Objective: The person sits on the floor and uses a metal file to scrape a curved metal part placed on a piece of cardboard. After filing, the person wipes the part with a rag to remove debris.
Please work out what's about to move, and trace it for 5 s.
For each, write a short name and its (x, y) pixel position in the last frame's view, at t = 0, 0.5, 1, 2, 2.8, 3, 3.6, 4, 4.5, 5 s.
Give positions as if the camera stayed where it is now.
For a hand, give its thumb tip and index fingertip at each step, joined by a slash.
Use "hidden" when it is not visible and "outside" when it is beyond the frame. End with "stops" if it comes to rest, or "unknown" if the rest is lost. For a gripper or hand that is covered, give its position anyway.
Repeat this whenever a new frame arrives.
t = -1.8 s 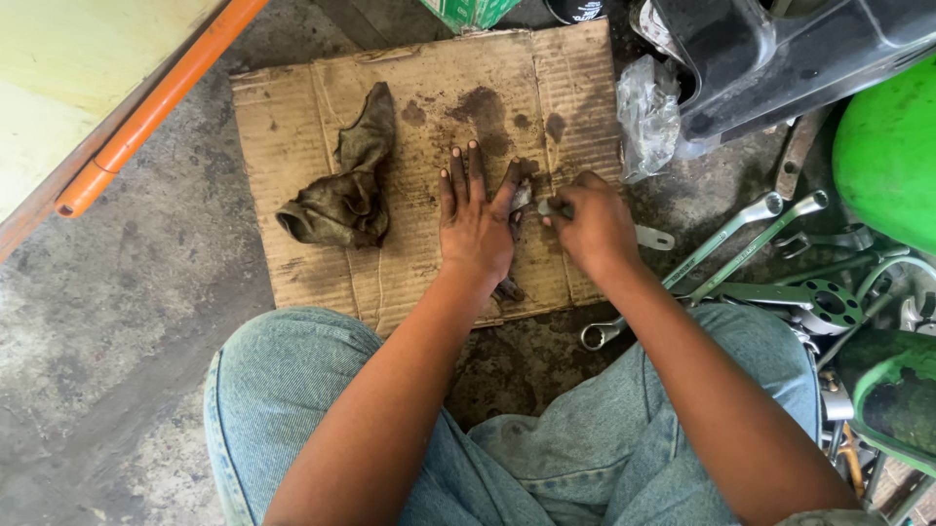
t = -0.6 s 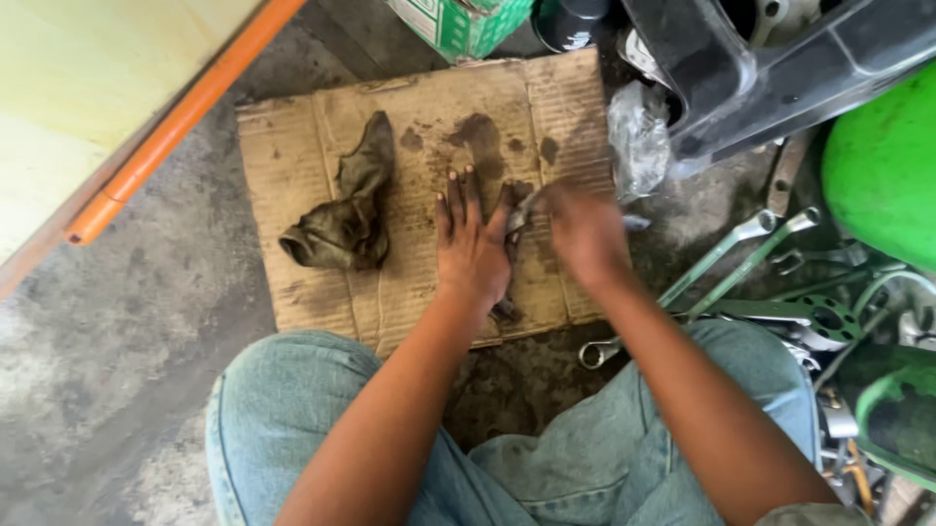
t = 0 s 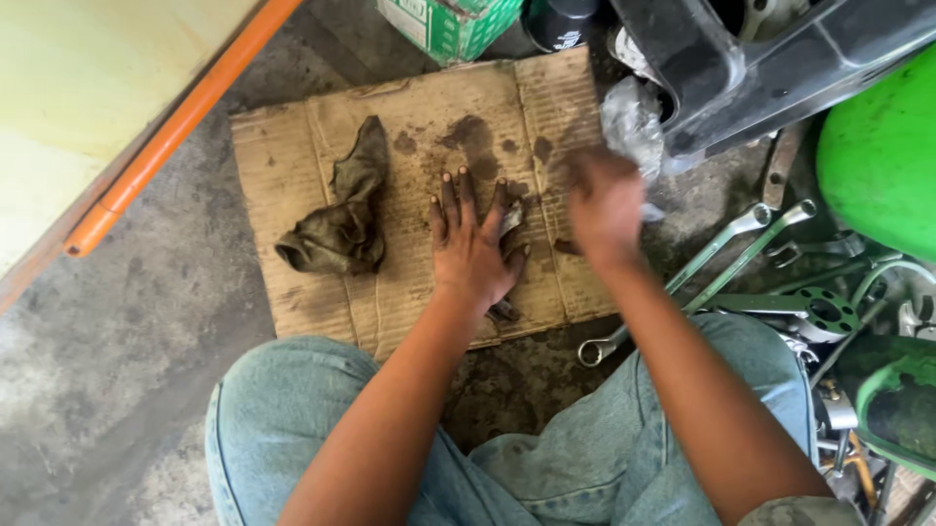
flat metal file: (603, 196) (572, 205) (566, 211) (594, 266) (602, 275) (600, 278) (589, 308) (572, 299) (575, 296) (631, 276)
curved metal brake shoe: (506, 254) (505, 254) (503, 254) (516, 252) (536, 302) (536, 302) (536, 302) (513, 266) (514, 282) (638, 386)
left hand: (524, 254)/(500, 180) (532, 255)/(500, 180) (527, 259)/(493, 184) (513, 227)/(490, 172) (462, 236)/(428, 203) (485, 250)/(449, 211) (484, 290)/(459, 258) (524, 294)/(464, 230) (500, 296)/(477, 248) (617, 223)/(550, 160)
right hand: (570, 167)/(563, 163) (560, 196)/(534, 200) (555, 213)/(537, 203) (625, 217)/(623, 215) (617, 253)/(609, 233) (607, 265)/(598, 239) (598, 287)/(593, 255) (563, 281)/(565, 257) (567, 277)/(575, 256) (640, 278)/(629, 240)

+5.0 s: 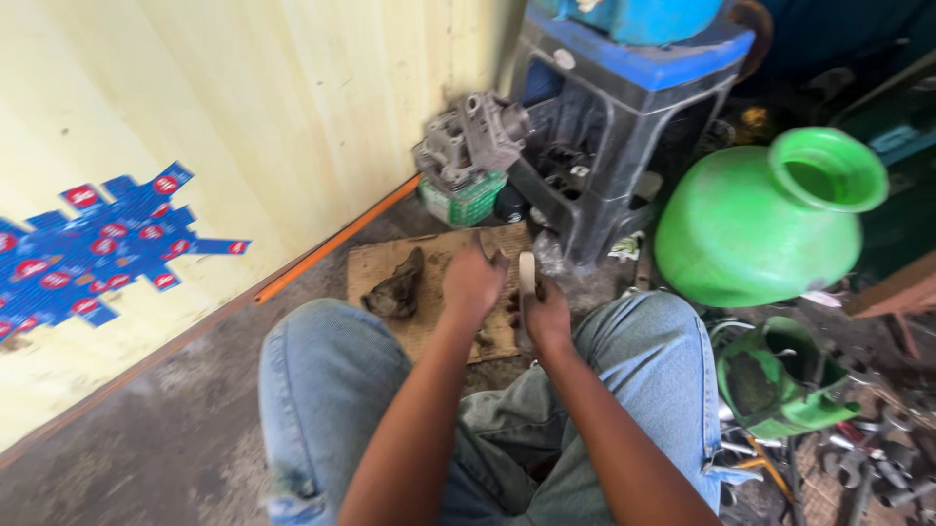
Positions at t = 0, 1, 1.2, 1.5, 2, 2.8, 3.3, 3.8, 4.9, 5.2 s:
flat metal file: (526, 297) (530, 347) (525, 336) (518, 352) (512, 352) (512, 356) (511, 354) (510, 354) (523, 335) (512, 349)
curved metal brake shoe: (487, 278) (466, 303) (468, 301) (463, 296) stops
left hand: (503, 256)/(474, 235) (467, 322)/(453, 317) (465, 334)/(450, 310) (480, 349)/(452, 295) stops
right hand: (528, 294)/(524, 280) (522, 336)/(514, 314) (522, 340)/(513, 318) (508, 347)/(497, 333) (501, 353)/(502, 344) (504, 360)/(492, 350) (505, 359)/(491, 347) (496, 353)/(496, 330) (513, 334)/(513, 316) (503, 349)/(509, 336)

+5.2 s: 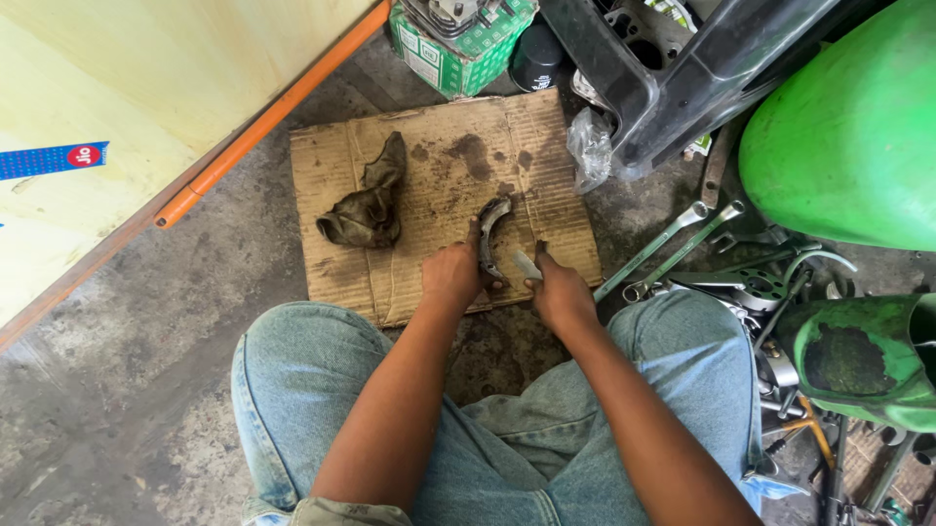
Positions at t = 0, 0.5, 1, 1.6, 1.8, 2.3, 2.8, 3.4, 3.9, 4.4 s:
right hand: (533, 286)/(541, 265) (527, 291)/(530, 283) (532, 296)/(534, 280) (540, 283)/(538, 270) (539, 287)/(536, 263) (542, 294)/(537, 269) (530, 299)/(523, 291) (528, 262)/(533, 256) (528, 270)/(526, 265) (531, 267)/(526, 253)

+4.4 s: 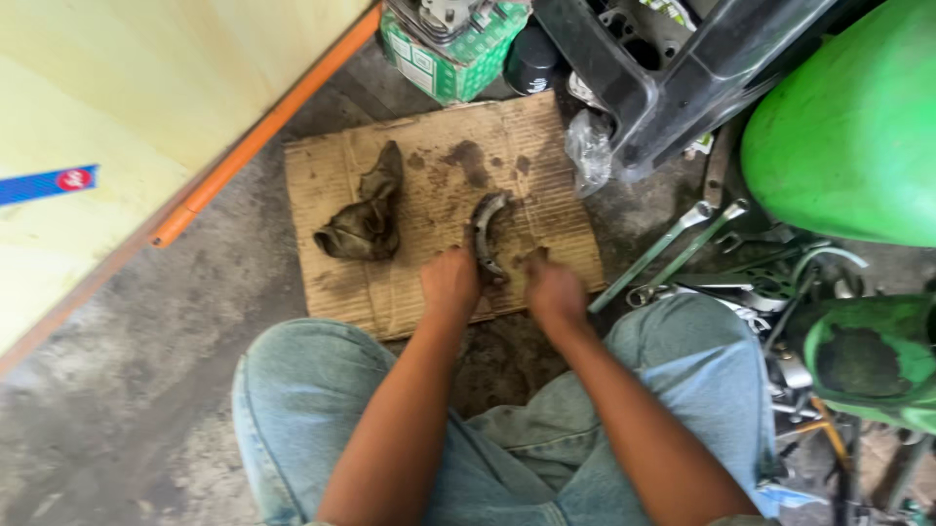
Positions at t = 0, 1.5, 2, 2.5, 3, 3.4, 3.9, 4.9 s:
left hand: (489, 276)/(465, 220) (499, 279)/(469, 217) (492, 286)/(465, 229) (484, 290)/(457, 245) (497, 284)/(462, 219) stops
right hand: (529, 270)/(524, 255) (526, 265)/(526, 258) (525, 272)/(524, 257) (529, 287)/(521, 272) (527, 289)/(523, 278) (527, 285)/(522, 276) (527, 266)/(530, 261) (512, 289)/(516, 274)

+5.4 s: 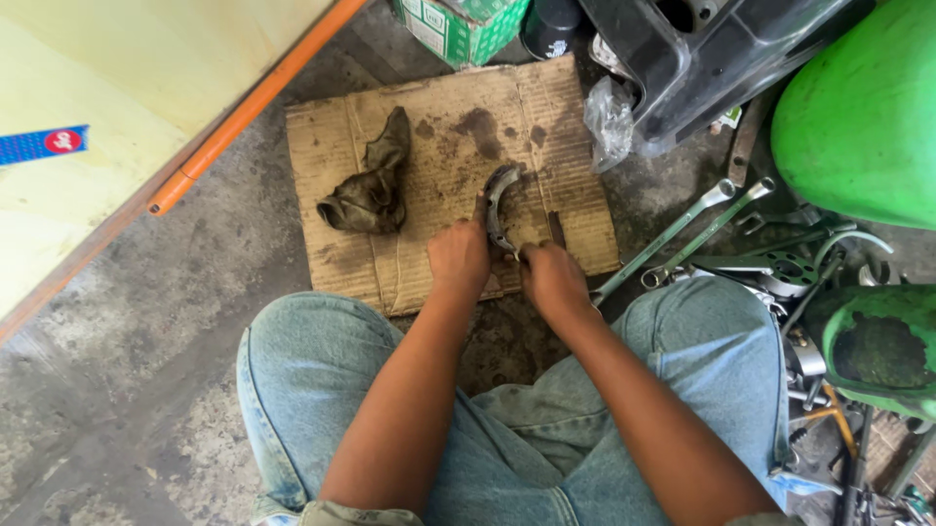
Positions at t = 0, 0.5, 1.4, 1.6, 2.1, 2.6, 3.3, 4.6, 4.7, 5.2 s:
flat metal file: (553, 278) (552, 284) (551, 287) (560, 284) (549, 288) (559, 284) (561, 289) (559, 295) stops
left hand: (499, 253)/(477, 193) (502, 263)/(475, 198) (502, 270)/(477, 205) (507, 273)/(476, 204) (498, 263)/(475, 199) (497, 264)/(476, 206) (509, 268)/(478, 200) stops

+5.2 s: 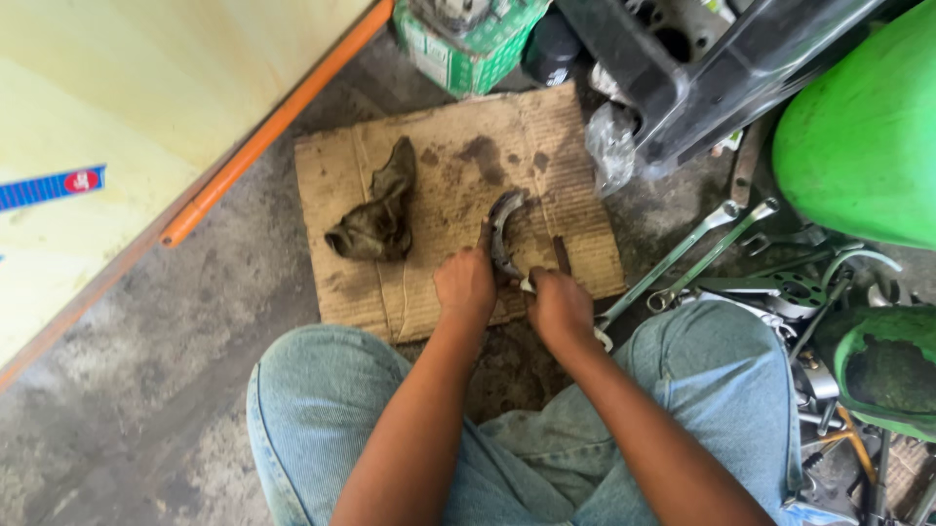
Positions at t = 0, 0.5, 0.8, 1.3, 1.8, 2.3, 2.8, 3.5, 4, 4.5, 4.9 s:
flat metal file: (565, 314) (566, 313) (567, 315) (574, 313) (577, 301) (574, 308) (571, 308) (572, 306) (572, 303) (574, 300) (582, 303)
left hand: (509, 284)/(483, 218) (513, 284)/(486, 219) (512, 283)/(485, 217) (515, 283)/(484, 214) (512, 287)/(484, 216) (514, 283)/(486, 216) (492, 254)/(487, 235) (517, 283)/(487, 214) stops

